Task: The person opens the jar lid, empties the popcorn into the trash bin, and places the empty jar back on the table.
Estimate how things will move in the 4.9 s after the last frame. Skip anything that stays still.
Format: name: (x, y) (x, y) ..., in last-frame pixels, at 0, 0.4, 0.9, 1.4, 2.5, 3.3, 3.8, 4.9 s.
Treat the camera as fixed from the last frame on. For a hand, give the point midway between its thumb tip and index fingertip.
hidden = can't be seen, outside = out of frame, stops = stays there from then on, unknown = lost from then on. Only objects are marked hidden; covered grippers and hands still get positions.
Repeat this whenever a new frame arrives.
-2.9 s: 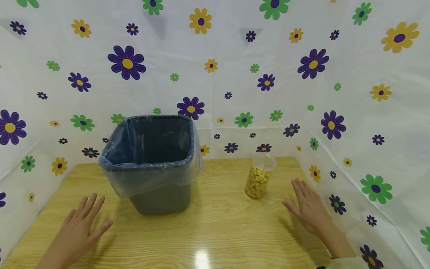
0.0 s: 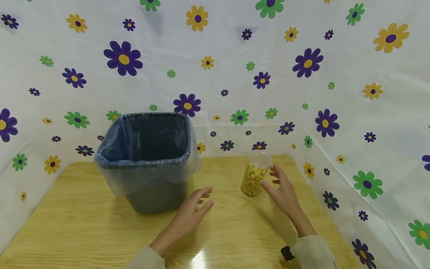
clear plastic popcorn jar: (255, 176) (255, 176) (255, 176) (253, 176) (234, 183) (228, 189) (226, 190) (216, 199)
clear plastic jar lid: (260, 159) (260, 159) (260, 159) (259, 159) (248, 166) (242, 170) (241, 173) (234, 186)
left hand: (215, 193) (221, 187) (226, 180) (229, 178) (232, 182) (227, 188) (224, 189) (213, 199)
right hand: (266, 171) (262, 165) (261, 160) (257, 160) (245, 167) (240, 171) (240, 174) (235, 180)

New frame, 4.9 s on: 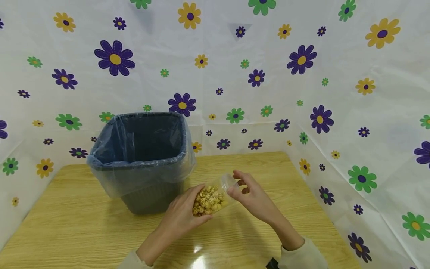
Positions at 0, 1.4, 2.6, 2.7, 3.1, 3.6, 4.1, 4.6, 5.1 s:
clear plastic popcorn jar: (213, 198) (213, 210) (216, 199) (215, 200) (213, 201) (212, 205) (211, 212) (213, 222) (211, 210)
clear plastic jar lid: (230, 185) (234, 196) (234, 186) (234, 187) (232, 188) (233, 193) (233, 198) (234, 207) (232, 194)
left hand: (210, 198) (214, 207) (212, 201) (212, 202) (211, 202) (212, 204) (212, 210) (212, 217) (211, 207)
right hand: (231, 179) (230, 193) (241, 174) (239, 176) (232, 181) (230, 186) (231, 194) (233, 201) (237, 182)

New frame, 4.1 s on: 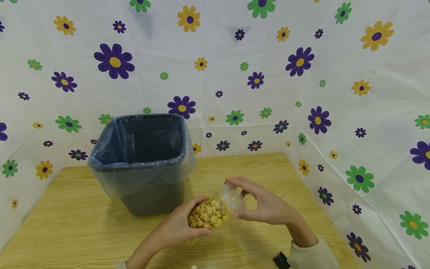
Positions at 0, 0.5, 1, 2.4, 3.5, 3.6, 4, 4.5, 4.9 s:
clear plastic popcorn jar: (211, 213) (213, 222) (212, 211) (216, 212) (212, 214) (212, 216) (210, 222) (205, 225) (201, 226)
clear plastic jar lid: (233, 199) (234, 207) (232, 195) (236, 198) (234, 198) (234, 200) (235, 205) stops
left hand: (212, 211) (213, 218) (212, 208) (214, 212) (212, 213) (213, 214) (212, 217) (208, 218) (205, 219)
right hand: (231, 195) (234, 202) (237, 182) (235, 191) (233, 193) (233, 194) (234, 199) stops

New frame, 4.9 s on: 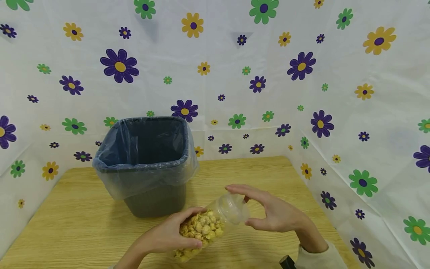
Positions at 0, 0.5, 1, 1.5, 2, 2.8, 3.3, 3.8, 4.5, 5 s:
clear plastic popcorn jar: (204, 227) (198, 228) (186, 230) (178, 229) (169, 230) (163, 231) stops
clear plastic jar lid: (236, 208) (243, 203) (253, 198) (261, 196) (267, 194) (271, 201) (269, 205) (268, 207) stops
left hand: (207, 221) (199, 220) (187, 221) (179, 221) (171, 224) (165, 226) stops
right hand: (237, 202) (242, 198) (251, 194) (258, 192) (263, 189) (267, 195) (266, 201) (266, 203) stops

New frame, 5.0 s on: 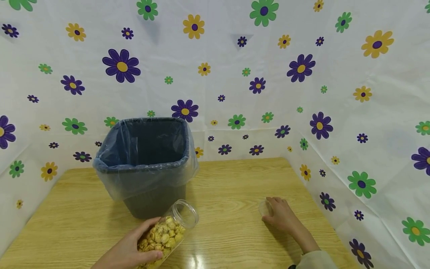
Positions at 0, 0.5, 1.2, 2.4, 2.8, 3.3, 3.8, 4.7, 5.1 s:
clear plastic popcorn jar: (165, 235) (164, 234) (162, 234) (156, 233) (147, 231) (136, 225) (127, 223) (103, 211) (79, 182)
left hand: (166, 229) (165, 229) (164, 228) (158, 230) (149, 224) (136, 219) (129, 217) (106, 208) (82, 180)
right hand: (264, 206) (265, 197) (258, 190) (213, 160) (201, 152) (191, 147) (186, 148) stops

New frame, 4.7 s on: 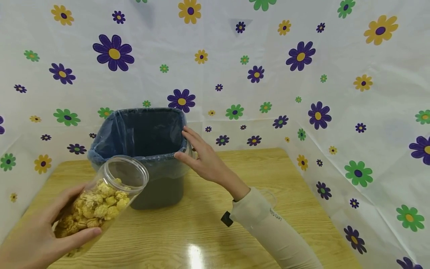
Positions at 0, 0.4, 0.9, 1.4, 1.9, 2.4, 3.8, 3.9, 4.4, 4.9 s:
clear plastic popcorn jar: (99, 205) (73, 176) (65, 145) (72, 127) (78, 120) (84, 119) (88, 123) (89, 123) (89, 123) (93, 124)
left hand: (103, 202) (76, 174) (69, 144) (73, 127) (79, 122) (81, 122) (87, 124) stops

